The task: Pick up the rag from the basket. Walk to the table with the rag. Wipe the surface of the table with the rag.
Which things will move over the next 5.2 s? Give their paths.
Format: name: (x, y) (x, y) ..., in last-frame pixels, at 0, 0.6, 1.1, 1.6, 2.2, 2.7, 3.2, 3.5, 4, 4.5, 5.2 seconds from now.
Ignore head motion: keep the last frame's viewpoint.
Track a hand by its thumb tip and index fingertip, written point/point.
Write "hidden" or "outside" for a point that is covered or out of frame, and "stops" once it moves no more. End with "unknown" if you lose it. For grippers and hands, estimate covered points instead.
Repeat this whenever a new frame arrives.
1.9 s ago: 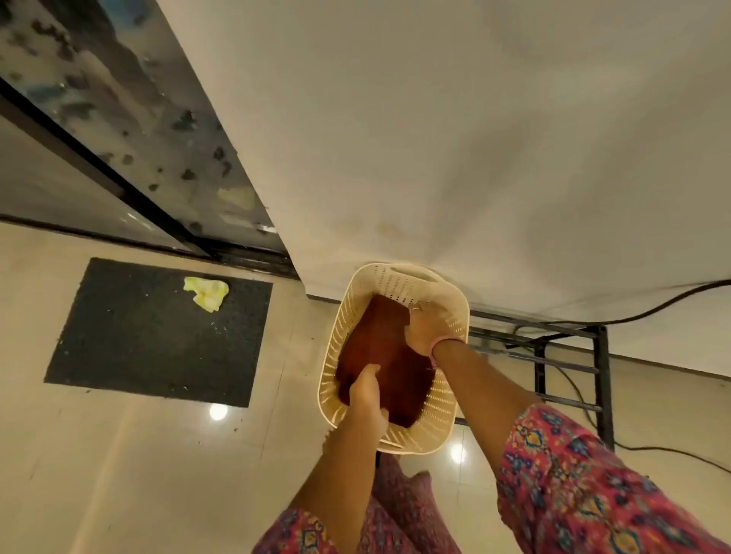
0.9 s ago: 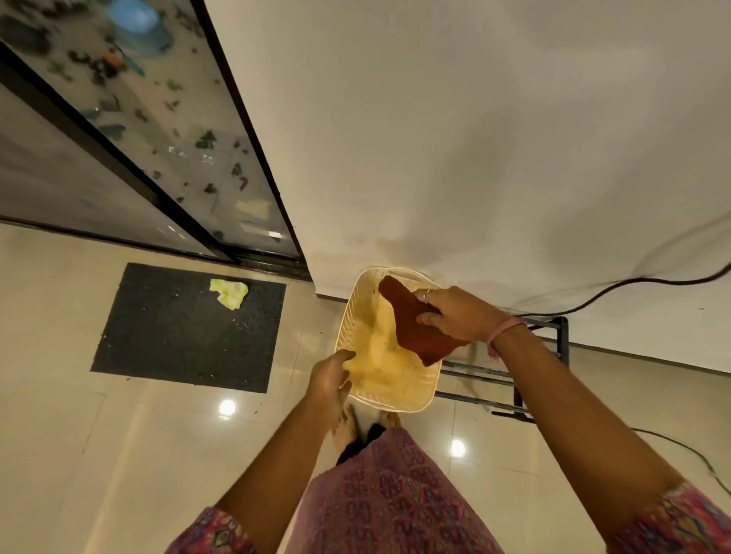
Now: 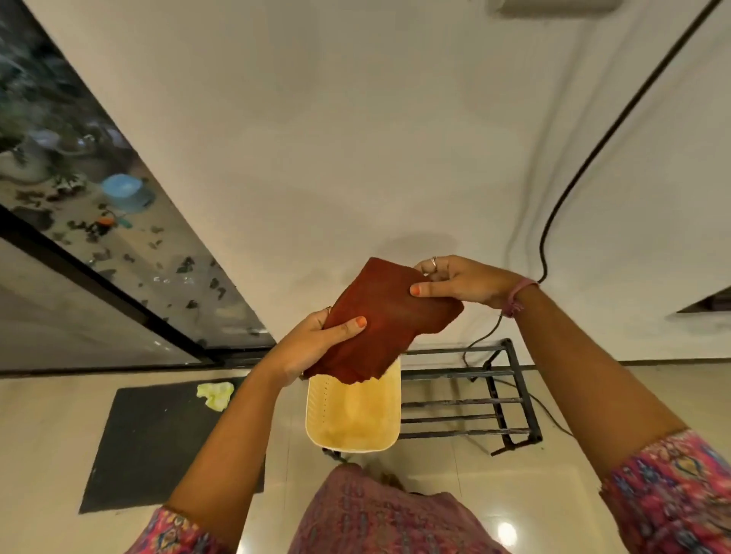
dark red rag: (380, 318) (365, 371) (445, 552) outside hidden hidden hidden hidden hidden hidden hidden
left hand: (365, 317)/(364, 312) (353, 320)/(364, 315) (428, 501)/(462, 414) outside unknown
right hand: (411, 289)/(402, 285) (426, 391)/(413, 364) outside outside unknown

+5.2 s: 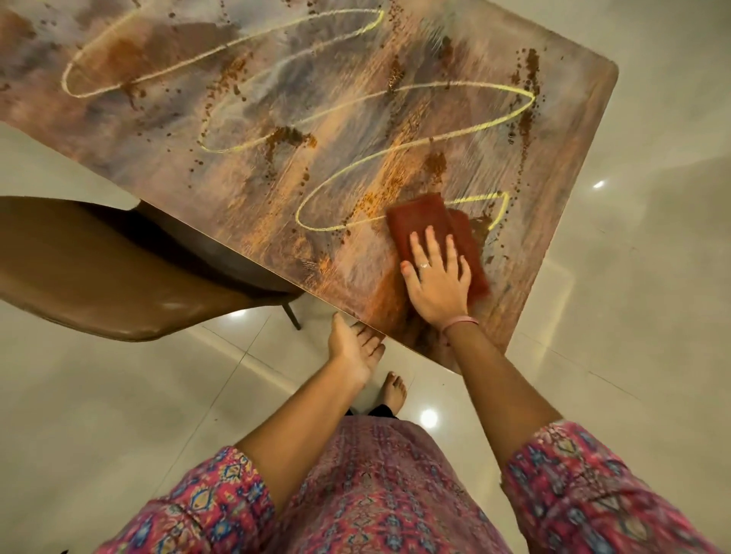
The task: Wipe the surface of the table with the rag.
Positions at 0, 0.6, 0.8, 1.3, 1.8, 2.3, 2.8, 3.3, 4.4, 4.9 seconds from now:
dark red rag: (436, 248) (434, 243) (393, 317) (430, 292) (518, 229) (519, 197) (499, 182) (490, 203) (349, 259) (384, 293)
left hand: (340, 311)/(369, 322) (322, 307)/(360, 318) (322, 305)/(361, 315) (372, 320)/(381, 324) (423, 298)/(434, 299) (432, 263)/(445, 263) (406, 267)/(425, 275) (401, 273)/(421, 283) (319, 311)/(332, 297) (312, 326)/(335, 300)
right hand: (408, 265)/(415, 236) (403, 257)/(411, 227) (386, 344)/(367, 320) (408, 317)/(403, 286) (493, 235)/(501, 205) (492, 202)/(498, 172) (497, 199)/(471, 183) (487, 222)/(462, 208) (349, 272)/(319, 269) (395, 309)/(359, 315)

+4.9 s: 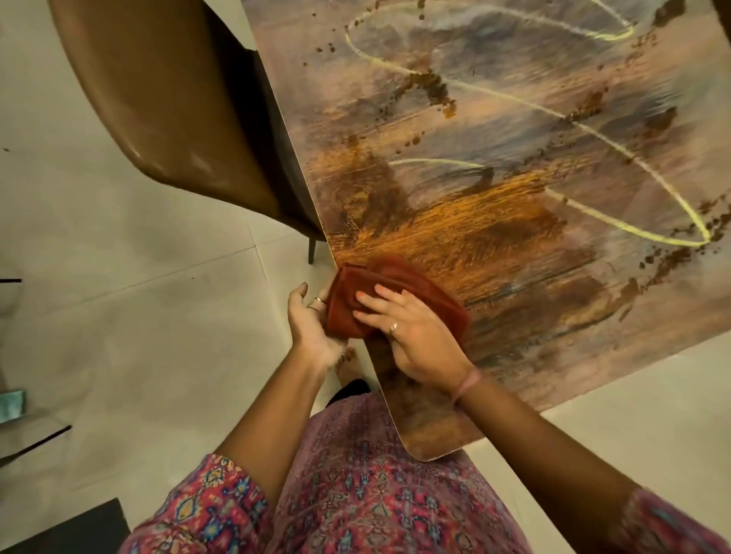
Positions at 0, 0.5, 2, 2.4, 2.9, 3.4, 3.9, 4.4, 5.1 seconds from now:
dark red rag: (395, 308) (396, 329) (516, 260) (617, 273) (524, 373) (555, 386) (586, 377) (629, 338) outside
left hand: (309, 282)/(348, 276) (307, 286)/(345, 281) (377, 410)/(408, 406) (413, 447)/(432, 416) (413, 454)/(432, 435) (425, 457)/(453, 419) (500, 429)/(517, 403) (564, 410)/(579, 380) (617, 377)/(601, 354)
right hand: (393, 331)/(357, 309) (394, 358)/(358, 331) (501, 276)/(476, 245) (593, 287)/(580, 250) (516, 391)/(488, 373) (550, 415)/(524, 391) (580, 403)/(553, 381) (615, 366)/(588, 346) outside/(708, 261)

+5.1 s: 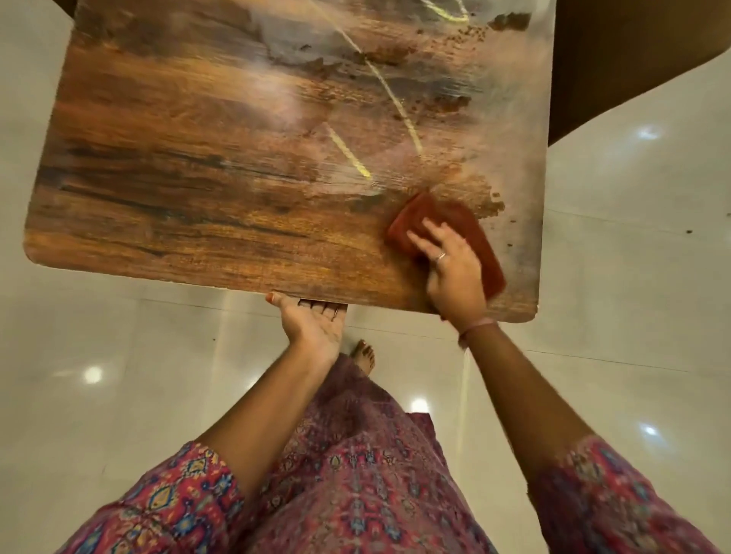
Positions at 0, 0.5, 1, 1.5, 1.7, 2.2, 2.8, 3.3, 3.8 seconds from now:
dark red rag: (448, 246) (474, 267) (441, 285) (431, 268) (469, 259) (528, 259) (531, 183) (520, 216) (537, 273)
left hand: (271, 290)/(309, 295) (270, 289)/(311, 298) (270, 290)/(319, 289) (270, 290)/(318, 295) (269, 290)/(310, 299) (271, 288)/(316, 296) (360, 299)/(390, 301) (371, 299)/(387, 297) (370, 300)/(388, 297)
right hand: (443, 267)/(416, 233) (448, 275)/(443, 256) (419, 281)/(413, 264) (415, 256)/(414, 235) (450, 239)/(463, 207) (520, 236)/(529, 213) (517, 169)/(508, 142) (507, 225)/(481, 204) (517, 271)/(512, 245)

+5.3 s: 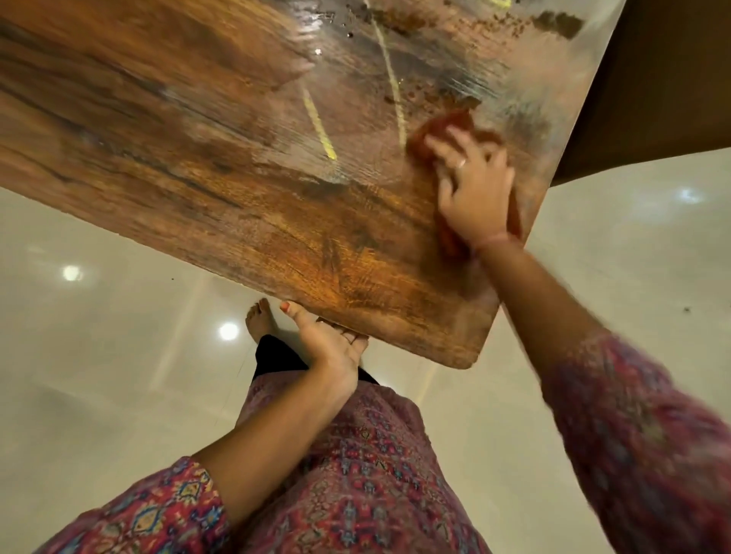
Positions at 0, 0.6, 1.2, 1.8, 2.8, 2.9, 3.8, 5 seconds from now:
dark red rag: (465, 180) (421, 157) (397, 144) (368, 116) (303, 242) (349, 187) (158, 180) (389, 170)
left hand: (287, 300)/(335, 299) (265, 292)/(312, 288) (185, 258)/(244, 262) (162, 250)/(234, 259) (161, 248)/(223, 263) (161, 251)/(225, 266) (171, 251)/(230, 259) (156, 251)/(233, 270)
right hand: (444, 164)/(429, 133) (405, 143)/(383, 113) (382, 112)/(376, 87) (360, 73)/(363, 49) (287, 238)/(262, 213) (335, 167)/(325, 137) (125, 187)/(95, 166) (373, 143)/(380, 113)

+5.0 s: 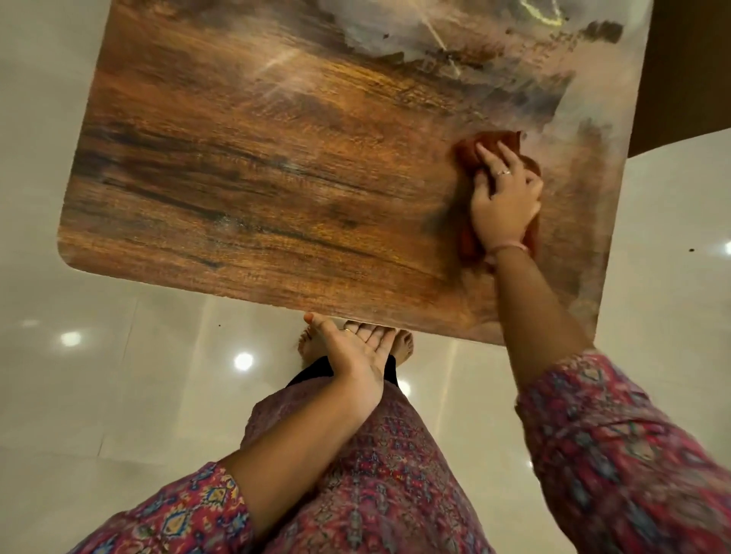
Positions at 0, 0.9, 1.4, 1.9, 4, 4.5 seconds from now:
dark red rag: (498, 194) (527, 248) (618, 85) (612, 204) hidden (551, 113)
left hand: (309, 312)/(357, 311) (441, 329)/(471, 322) unknown
right hand: (481, 173)/(481, 144) (497, 255)/(476, 228) (607, 70)/(597, 42) (604, 178)/(591, 154) unknown

